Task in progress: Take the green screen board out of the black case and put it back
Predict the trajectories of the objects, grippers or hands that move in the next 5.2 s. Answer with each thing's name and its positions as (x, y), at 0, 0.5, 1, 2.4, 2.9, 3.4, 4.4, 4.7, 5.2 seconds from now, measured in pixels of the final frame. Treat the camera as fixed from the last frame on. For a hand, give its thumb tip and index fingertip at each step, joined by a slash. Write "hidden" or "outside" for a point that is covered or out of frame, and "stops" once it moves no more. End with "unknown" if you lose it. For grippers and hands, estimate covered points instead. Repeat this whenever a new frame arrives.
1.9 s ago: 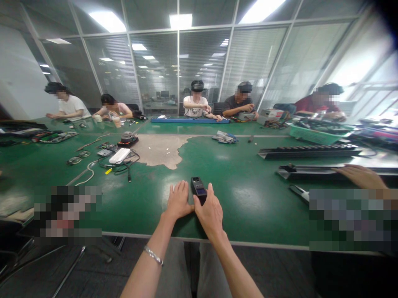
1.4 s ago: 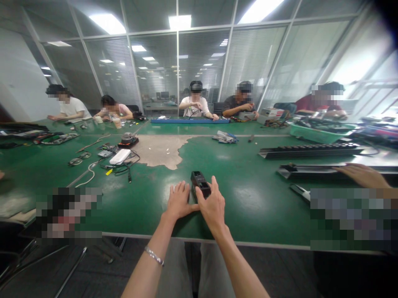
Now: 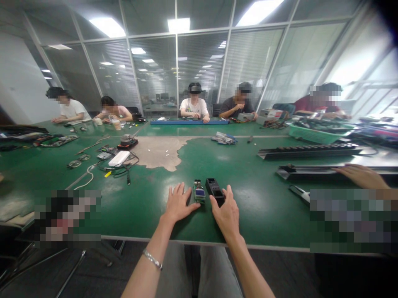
black plastic case: (215, 191) (214, 192) (218, 190) (198, 191) (200, 192) (199, 192) (211, 185) (220, 189) (218, 191)
right hand: (213, 196)/(230, 185) (213, 197)/(228, 186) (220, 194)/(236, 189) (196, 196)/(210, 186) (195, 199)/(206, 190) (198, 199)/(204, 192) (213, 191)/(217, 186) (218, 194)/(226, 188) (216, 198)/(225, 190)

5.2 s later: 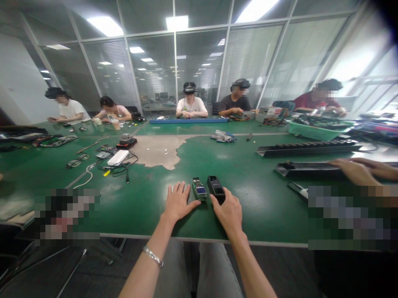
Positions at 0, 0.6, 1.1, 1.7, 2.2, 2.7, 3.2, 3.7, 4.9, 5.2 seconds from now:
black plastic case: (216, 189) (216, 188) (216, 189) (216, 188) (201, 181) (198, 187) (198, 188) (198, 185) (212, 189) (212, 188)
right hand: (214, 196)/(223, 188) (213, 195)/(228, 184) (216, 195)/(228, 184) (218, 192)/(232, 183) (200, 186)/(213, 177) (198, 192)/(210, 181) (194, 192)/(210, 182) (196, 188)/(210, 177) (210, 194)/(226, 184) (211, 195)/(224, 184)

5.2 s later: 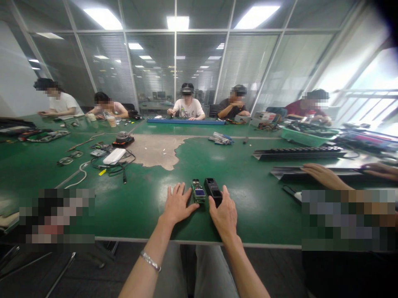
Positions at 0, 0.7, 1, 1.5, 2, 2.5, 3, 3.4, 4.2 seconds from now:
black plastic case: (213, 190) (201, 184) (199, 185) (199, 188) (198, 190) (199, 190) (198, 190) (199, 185) (216, 190)
right hand: (213, 197)/(225, 186) (201, 188)/(214, 177) (198, 190)/(209, 178) (197, 193)/(209, 181) (197, 197)/(209, 185) (197, 196)/(203, 193) (196, 194)/(208, 184) (200, 187)/(211, 177) (216, 194)/(229, 185)

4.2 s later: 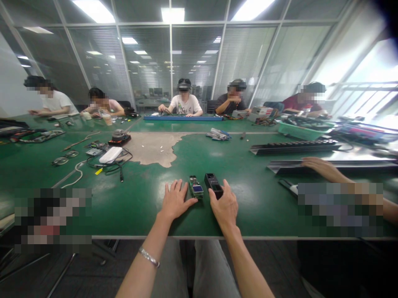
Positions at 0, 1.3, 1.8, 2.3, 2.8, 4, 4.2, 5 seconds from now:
black plastic case: (213, 185) (213, 186) (199, 182) (195, 185) (195, 186) (195, 185) (195, 185) (213, 186)
right hand: (213, 189)/(226, 180) (213, 190)/(225, 180) (199, 185)/(213, 173) (195, 188)/(207, 176) (192, 189)/(207, 177) (193, 190)/(206, 178) (193, 190)/(209, 177) (212, 190)/(227, 180)

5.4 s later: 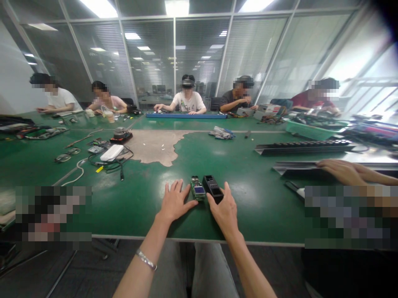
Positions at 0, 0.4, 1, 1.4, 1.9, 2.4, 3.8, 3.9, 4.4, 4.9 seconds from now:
black plastic case: (213, 188) (213, 188) (207, 179) (197, 181) (196, 186) (197, 187) (213, 179) (214, 183) (214, 186) (213, 187)
right hand: (210, 194)/(227, 182) (212, 194)/(225, 182) (209, 183)/(226, 172) (196, 183)/(212, 171) (195, 189)/(209, 176) (194, 191)/(208, 181) (210, 184)/(228, 175) (212, 187)/(229, 179) (212, 192)/(229, 183) (213, 192)/(227, 181)

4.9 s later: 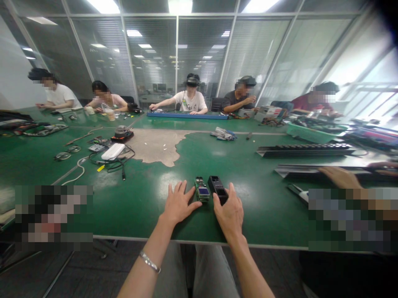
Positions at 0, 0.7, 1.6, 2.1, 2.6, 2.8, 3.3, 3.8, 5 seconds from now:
black plastic case: (218, 189) (204, 183) (202, 189) (203, 188) (219, 178) (223, 185) (220, 189) (220, 189) (205, 183)
right hand: (217, 194)/(232, 183) (202, 186)/(219, 174) (197, 194)/(214, 184) (201, 193)/(211, 186) (218, 184)/(229, 176) (221, 190)/(232, 183) (218, 195)/(228, 188) (220, 196)/(229, 188) (204, 189)/(214, 181)

